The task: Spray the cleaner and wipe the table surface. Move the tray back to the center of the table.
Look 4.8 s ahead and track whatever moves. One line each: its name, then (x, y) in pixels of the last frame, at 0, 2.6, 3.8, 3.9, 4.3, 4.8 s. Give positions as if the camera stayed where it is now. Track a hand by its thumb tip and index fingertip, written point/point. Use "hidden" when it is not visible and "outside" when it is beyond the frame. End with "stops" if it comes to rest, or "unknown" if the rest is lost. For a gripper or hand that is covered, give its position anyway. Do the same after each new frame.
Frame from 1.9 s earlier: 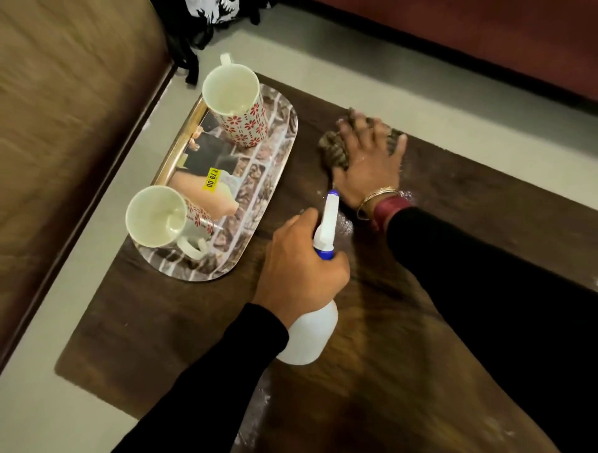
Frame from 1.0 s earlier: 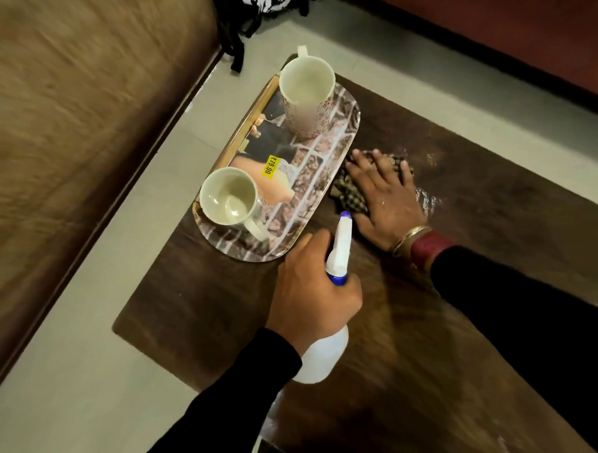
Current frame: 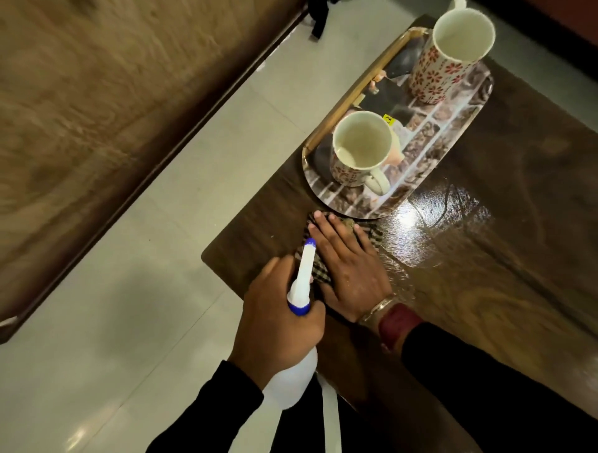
white spray bottle with blue nozzle: (294, 334) (298, 287) stops
checkered cloth: (336, 248) (371, 327) (397, 345) stops
printed serving tray: (396, 123) (396, 123) (384, 133) (387, 135) (461, 178) (546, 284)
white mug with red flowers: (361, 149) (361, 149) (350, 151) (350, 151) (432, 172) (567, 253)
white mug with red flowers: (451, 53) (451, 53) (442, 57) (447, 60) (562, 140) outside
left hand: (326, 296)/(305, 261) (322, 303)/(274, 256) (355, 208)/(338, 207) (356, 209)/(341, 206) (406, 224)/(390, 211) (497, 267)/(504, 254)
right hand: (318, 277)/(315, 224) (329, 355)/(379, 300) (476, 65)/(472, 65) (484, 69)/(479, 69) (594, 164)/(587, 163) outside

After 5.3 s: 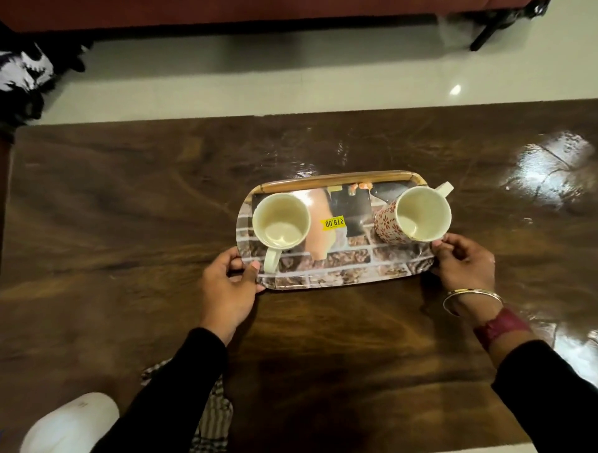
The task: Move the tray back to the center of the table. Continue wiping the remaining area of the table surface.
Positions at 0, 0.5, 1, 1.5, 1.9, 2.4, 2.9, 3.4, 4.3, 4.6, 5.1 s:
white spray bottle with blue nozzle: (67, 430) (67, 430) (67, 430) outside outside outside outside (53, 406) (52, 317) (34, 326) (39, 367)
checkered cloth: (207, 409) (207, 409) (177, 393) (173, 337) (89, 338) (67, 389) (26, 406) (81, 306) (50, 138) (40, 185) (93, 272)
printed serving tray: (336, 230) (352, 226) stops
left hand: (253, 263)/(244, 246) (237, 304)/(227, 298) outside (41, 431)/outside (66, 441)/(27, 429) outside outside (48, 378)/(4, 378) (37, 279)/(27, 277) (23, 290)/(0, 291) (36, 332)/(28, 319)
right hand: (434, 242)/(431, 239) (382, 283)/(390, 288) (154, 444)/(167, 407) (171, 378)/(153, 320) (103, 369)/(64, 329) (86, 418)/(25, 397) (58, 426)/(8, 405) (105, 329)/(59, 299) (54, 174)/(33, 128) (63, 202)/(21, 170) (117, 295)/(76, 263)

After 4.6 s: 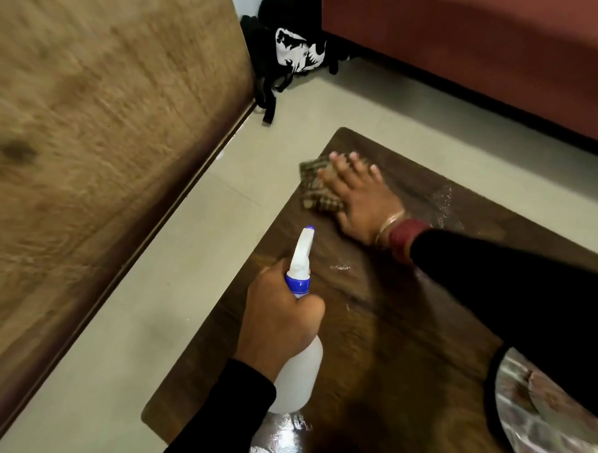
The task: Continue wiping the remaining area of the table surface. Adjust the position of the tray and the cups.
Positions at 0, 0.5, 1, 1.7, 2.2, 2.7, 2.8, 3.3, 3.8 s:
white spray bottle with blue nozzle: (295, 327) (279, 369) (288, 383) (249, 429) (255, 416) (260, 405) (251, 401) stops
checkered cloth: (327, 182) (331, 289) (342, 212) (304, 358) (362, 424) (364, 432) (366, 440) (379, 452) (379, 452)
printed serving tray: (542, 411) (542, 411) (542, 411) (542, 411) (542, 411) (542, 411) (542, 411) (542, 411) outside
left hand: (317, 296)/(309, 289) (303, 340)/(305, 324) (310, 361)/(312, 340) (280, 414)/(266, 394) unknown
right hand: (337, 208)/(327, 164) (342, 329)/(328, 275) (329, 249)/(340, 198) (285, 407)/(297, 344) outside/(370, 411) outside/(369, 413) outside/(378, 426) outside outside

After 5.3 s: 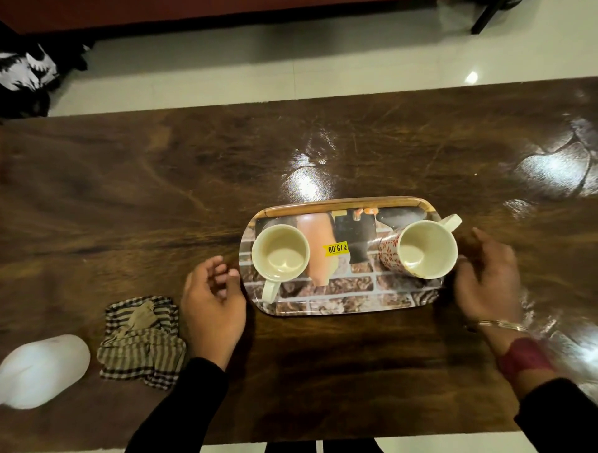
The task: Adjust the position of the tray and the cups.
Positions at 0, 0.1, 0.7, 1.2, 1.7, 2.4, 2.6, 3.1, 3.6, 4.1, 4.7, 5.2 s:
left hand: (233, 270)/(223, 258) (242, 261)/(225, 244) (315, 276)/(269, 232) (312, 289)/(310, 214) (311, 265)/(253, 233) (313, 288)/(292, 214) (305, 288)/(300, 208) (302, 276)/(271, 226) (302, 279)/(273, 226) (299, 279)/(269, 226) (306, 277)/(274, 226) (304, 286)/(263, 226)
right hand: (462, 255)/(470, 231) (476, 268)/(481, 237) (395, 273)/(443, 227) (399, 273)/(429, 221) (397, 273)/(427, 221) (400, 275)/(428, 220) (400, 274)/(431, 220) (391, 266)/(437, 224) (391, 273)/(434, 231) (391, 273)/(433, 229) (390, 273)/(435, 227) (389, 276)/(459, 224)

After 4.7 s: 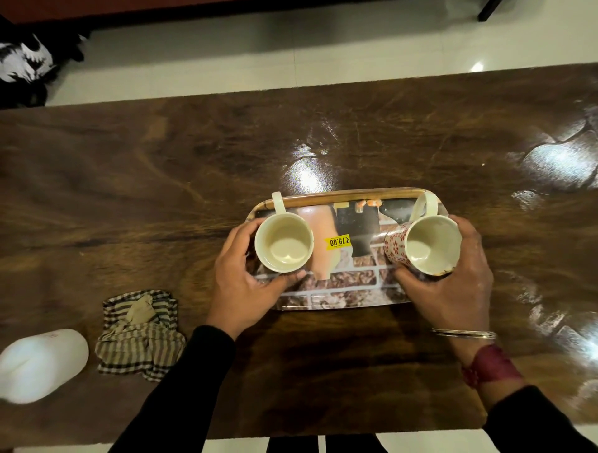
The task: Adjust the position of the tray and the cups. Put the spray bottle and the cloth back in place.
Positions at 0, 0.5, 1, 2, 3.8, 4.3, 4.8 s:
white spray bottle with blue nozzle: (37, 367) (37, 367) (37, 367) (52, 357) hidden hidden outside
checkered cloth: (139, 333) (139, 333) (139, 333) (130, 327) hidden hidden outside
left hand: (307, 271)/(273, 219) (304, 280)/(262, 218) (236, 299)/(194, 266) (17, 372)/outside unknown
right hand: (394, 267)/(441, 219) (393, 270)/(466, 215) (291, 336)/(309, 310) (126, 361)/(117, 306) unknown

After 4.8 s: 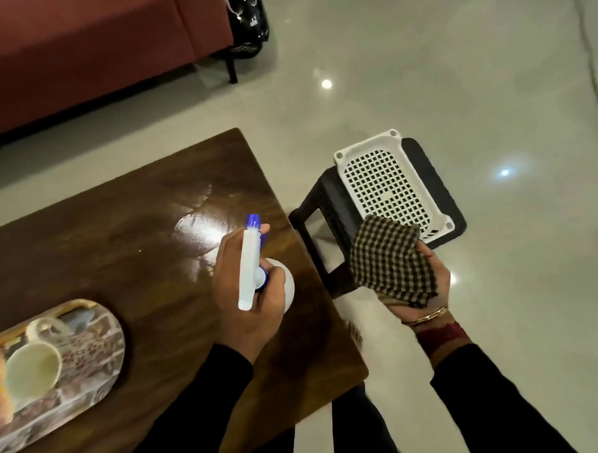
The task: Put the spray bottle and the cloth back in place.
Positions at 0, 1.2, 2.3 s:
white spray bottle with blue nozzle: (263, 278) (412, 128) (395, 137)
checkered cloth: (392, 262) (415, 198) (411, 195)
left hand: (273, 261)/(265, 234) (401, 139)/(389, 112) (395, 145)/(375, 124)
right hand: (408, 244)/(369, 235) (401, 228)/(421, 208) (379, 219)/(387, 187)

